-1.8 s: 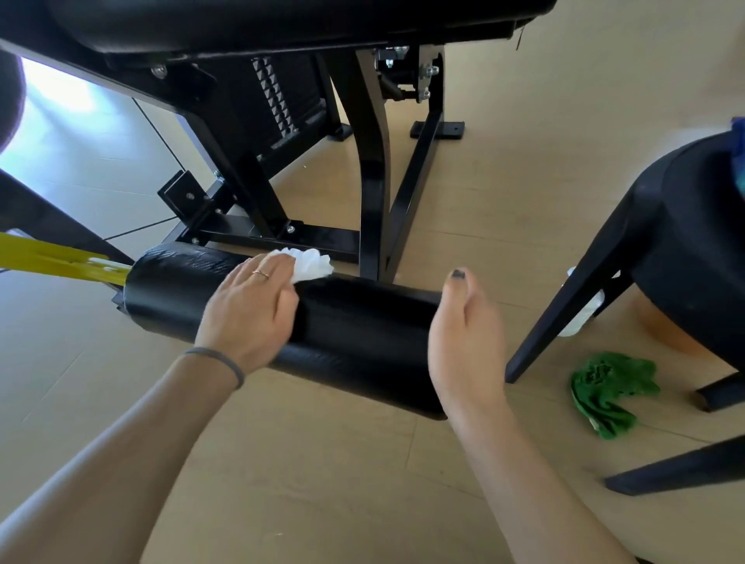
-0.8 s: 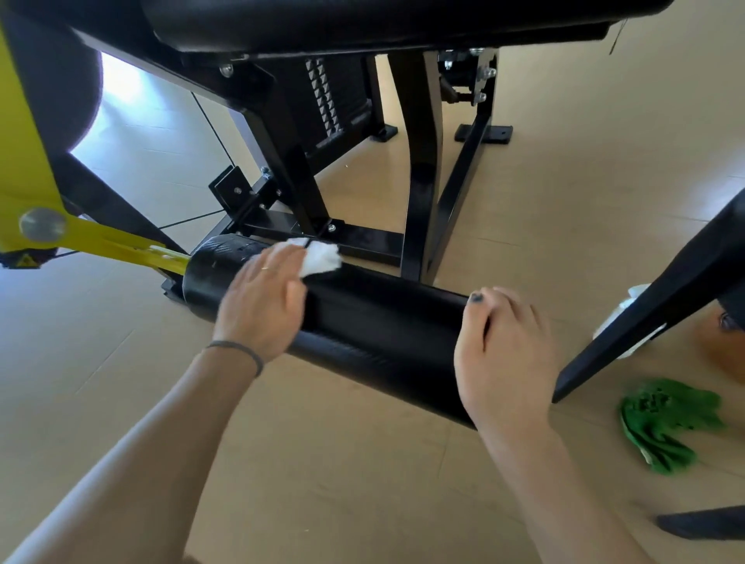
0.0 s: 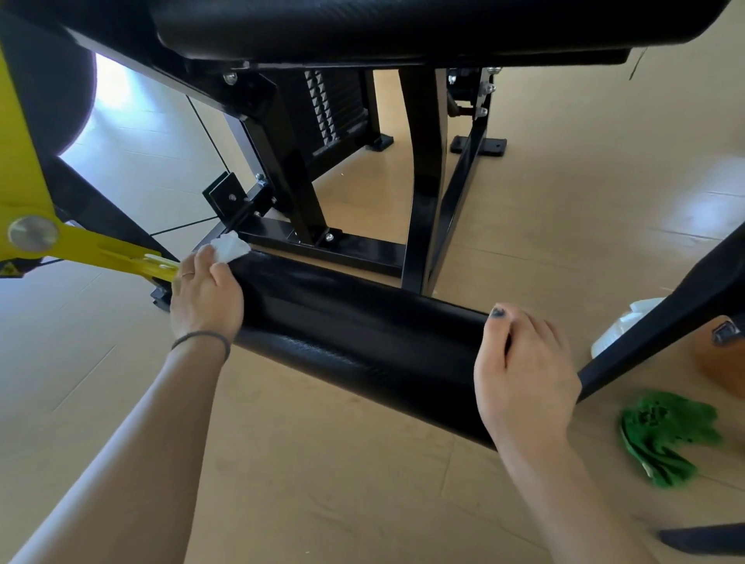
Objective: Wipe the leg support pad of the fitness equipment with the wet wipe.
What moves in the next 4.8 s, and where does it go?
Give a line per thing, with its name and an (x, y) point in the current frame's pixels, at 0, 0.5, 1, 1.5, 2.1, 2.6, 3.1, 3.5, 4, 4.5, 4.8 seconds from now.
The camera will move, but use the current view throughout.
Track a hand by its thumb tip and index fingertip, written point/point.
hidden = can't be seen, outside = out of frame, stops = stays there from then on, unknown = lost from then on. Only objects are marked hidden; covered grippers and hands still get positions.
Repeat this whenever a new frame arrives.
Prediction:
white wet wipe: (227, 248) (526, 330) (530, 330) (396, 290) (511, 319) (463, 315) (303, 271) (340, 277) (370, 288) (292, 260) (508, 329)
black cylindrical leg support pad: (343, 337) (351, 337) (355, 334) (363, 337) (355, 334) (361, 342) (354, 343) (352, 341) (356, 342) (351, 333) (348, 337)
left hand: (212, 267)/(210, 246) (505, 367)/(519, 326) (513, 369)/(527, 339) (389, 313)/(388, 281) (494, 365)/(507, 326) (448, 346)/(456, 307) (296, 305)/(295, 279) (318, 297)/(330, 271) (342, 306)/(358, 280) (287, 289)/(290, 265) (493, 365)/(501, 321)
right hand: (513, 312)/(490, 321) (576, 311)/(518, 321) (566, 303)/(502, 315) (535, 356)/(516, 323) (564, 316)/(509, 326) (552, 322)/(508, 310) (520, 313)/(500, 301) (521, 330)/(504, 320) (524, 329)/(505, 312) (514, 358)/(497, 324) (553, 321)/(519, 313)

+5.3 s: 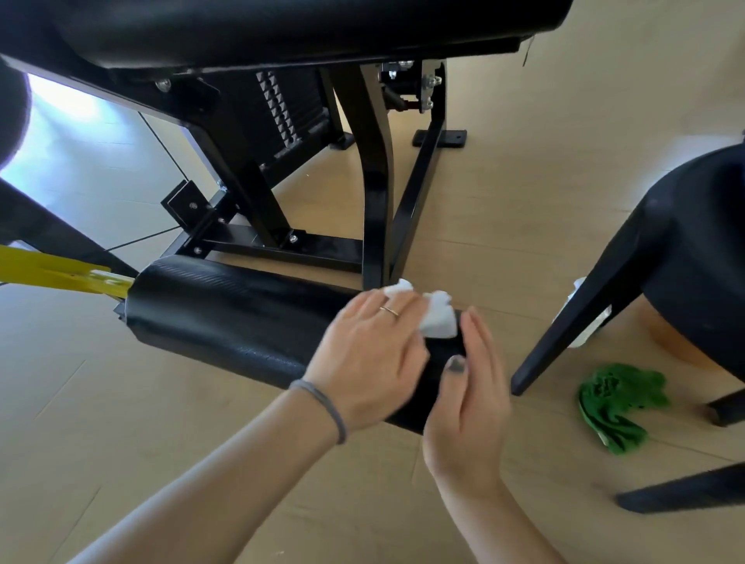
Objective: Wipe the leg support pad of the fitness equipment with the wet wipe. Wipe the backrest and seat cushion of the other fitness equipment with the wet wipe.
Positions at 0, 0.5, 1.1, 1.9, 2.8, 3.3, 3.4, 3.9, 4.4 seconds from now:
white wet wipe: (428, 312) (383, 300) (327, 289) (229, 265) (447, 323) (449, 320) (413, 305) (458, 316) hidden
left hand: (413, 331)/(417, 303) (367, 321)/(375, 293) (310, 312)/(320, 283) (224, 285)/(228, 264) (425, 333)/(437, 304) (442, 336)/(447, 307) (392, 308)/(404, 291) (447, 321)/(458, 318) unknown
right hand: (467, 352)/(467, 309) (457, 342)/(472, 304) (468, 315)/(473, 293) (452, 356)/(464, 316) (487, 323)/(471, 297) (474, 347)/(469, 307) (489, 335)/(477, 297) (487, 281)/(457, 272) unknown

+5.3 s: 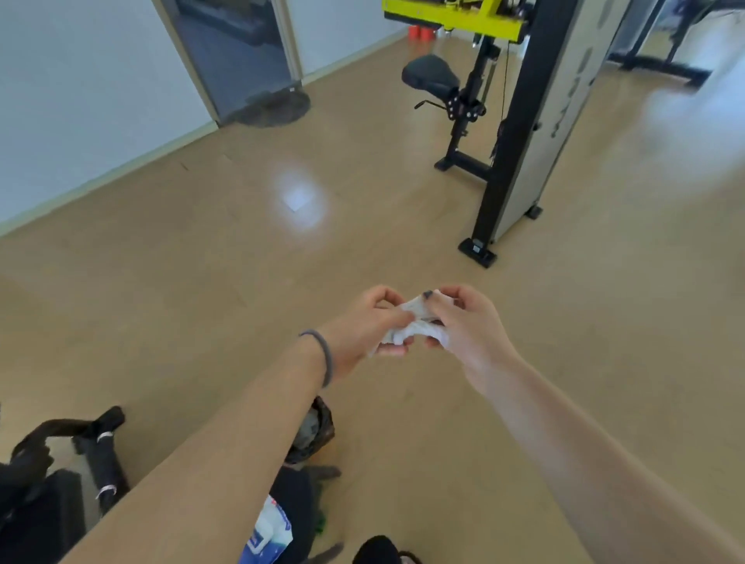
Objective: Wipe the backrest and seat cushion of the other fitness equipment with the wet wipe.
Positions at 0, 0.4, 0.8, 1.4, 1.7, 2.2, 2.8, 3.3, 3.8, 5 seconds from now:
white wet wipe: (417, 323) (439, 195) (437, 79) (417, 2) outside outside outside outside outside outside
left hand: (412, 317)/(404, 312) (445, 191)/(439, 194) (440, 72)/(434, 73) (418, 0)/outside outside outside outside outside outside outside
right hand: (426, 296)/(424, 299) (442, 171)/(439, 182) (442, 49)/(442, 70) outside outside outside outside outside outside/(452, 1) outside

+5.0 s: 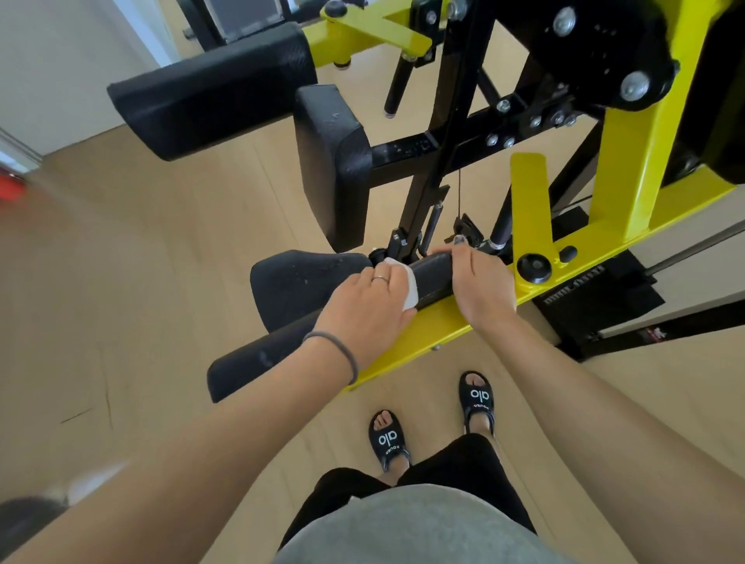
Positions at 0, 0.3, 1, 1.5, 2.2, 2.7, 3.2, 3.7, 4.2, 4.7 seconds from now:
white wet wipe: (406, 284) (277, 345) (294, 339) (292, 339) (440, 330) (471, 336) (292, 403) (308, 308) (372, 279) (437, 248)
left hand: (413, 300)/(397, 262) (289, 373)/(266, 345) (307, 363)/(291, 325) (297, 373)/(281, 336) (415, 354)/(433, 306) (459, 338)/(477, 295) (250, 425)/(287, 389) (304, 307)/(315, 321) (367, 282)/(377, 289) (434, 255)/(439, 287)
right hand: (459, 241)/(437, 246) (448, 232)/(429, 243) (410, 243)/(409, 267) (421, 234)/(393, 255) (480, 234)/(464, 227) (467, 241)/(447, 243) (451, 249)/(439, 246) (429, 250)/(452, 238) (442, 255)/(457, 236) (450, 257)/(467, 246)

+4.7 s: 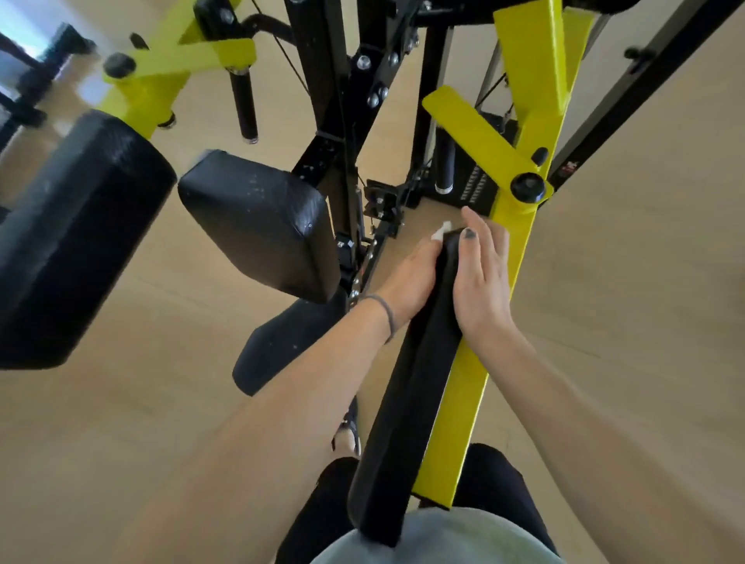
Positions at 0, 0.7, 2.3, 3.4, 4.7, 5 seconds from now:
white wet wipe: (441, 231) hidden (393, 370) hidden (372, 422) (412, 309)
left hand: (446, 240)/(467, 263) (426, 282)/(448, 304) (397, 381)/(422, 390) (350, 454)/(358, 444) (376, 440)/(395, 402) (415, 329)/(415, 303)
right hand: (471, 232)/(466, 210) (466, 231)/(459, 226) (442, 313)/(478, 279) (414, 378)/(452, 336) (433, 381)/(452, 333) (432, 377)/(454, 335)

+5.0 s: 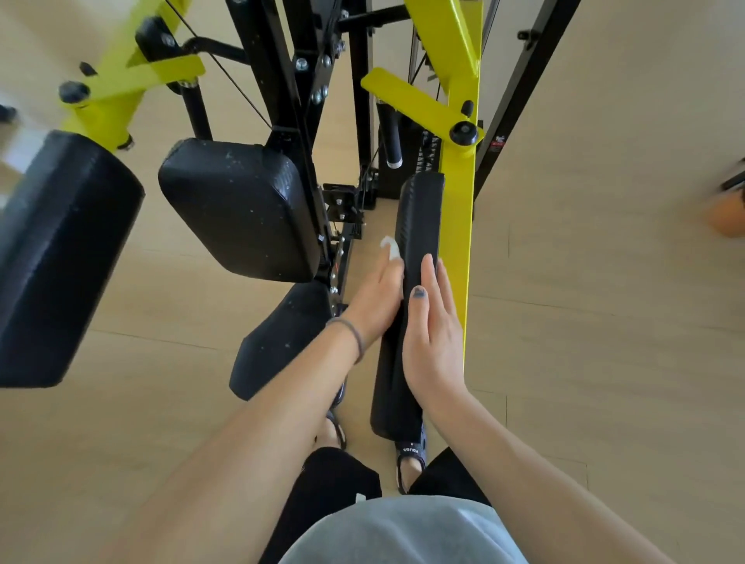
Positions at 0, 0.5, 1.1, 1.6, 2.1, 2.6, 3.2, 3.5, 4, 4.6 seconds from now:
white wet wipe: (391, 248) (304, 292) (241, 155) (175, 145) (214, 154) (255, 174) (178, 127) (184, 210) (204, 229) (215, 218)
left hand: (398, 260)/(393, 246) (292, 291)/(309, 289) (217, 183)/(232, 144) (171, 176)/(177, 135) (188, 185)/(202, 142) (218, 189)/(258, 182) (167, 151)/(183, 134) (177, 205)/(198, 202) (181, 226)/(203, 216) (217, 218)/(216, 217)
right hand: (422, 288)/(432, 254) (404, 245)/(424, 208) (275, 135)/(275, 134) (279, 146)/(279, 136) (289, 142)/(278, 137) (345, 183)/(321, 186) (265, 116)/(258, 139) (268, 125)/(263, 158) (254, 127)/(256, 167) (215, 119)/(238, 164)

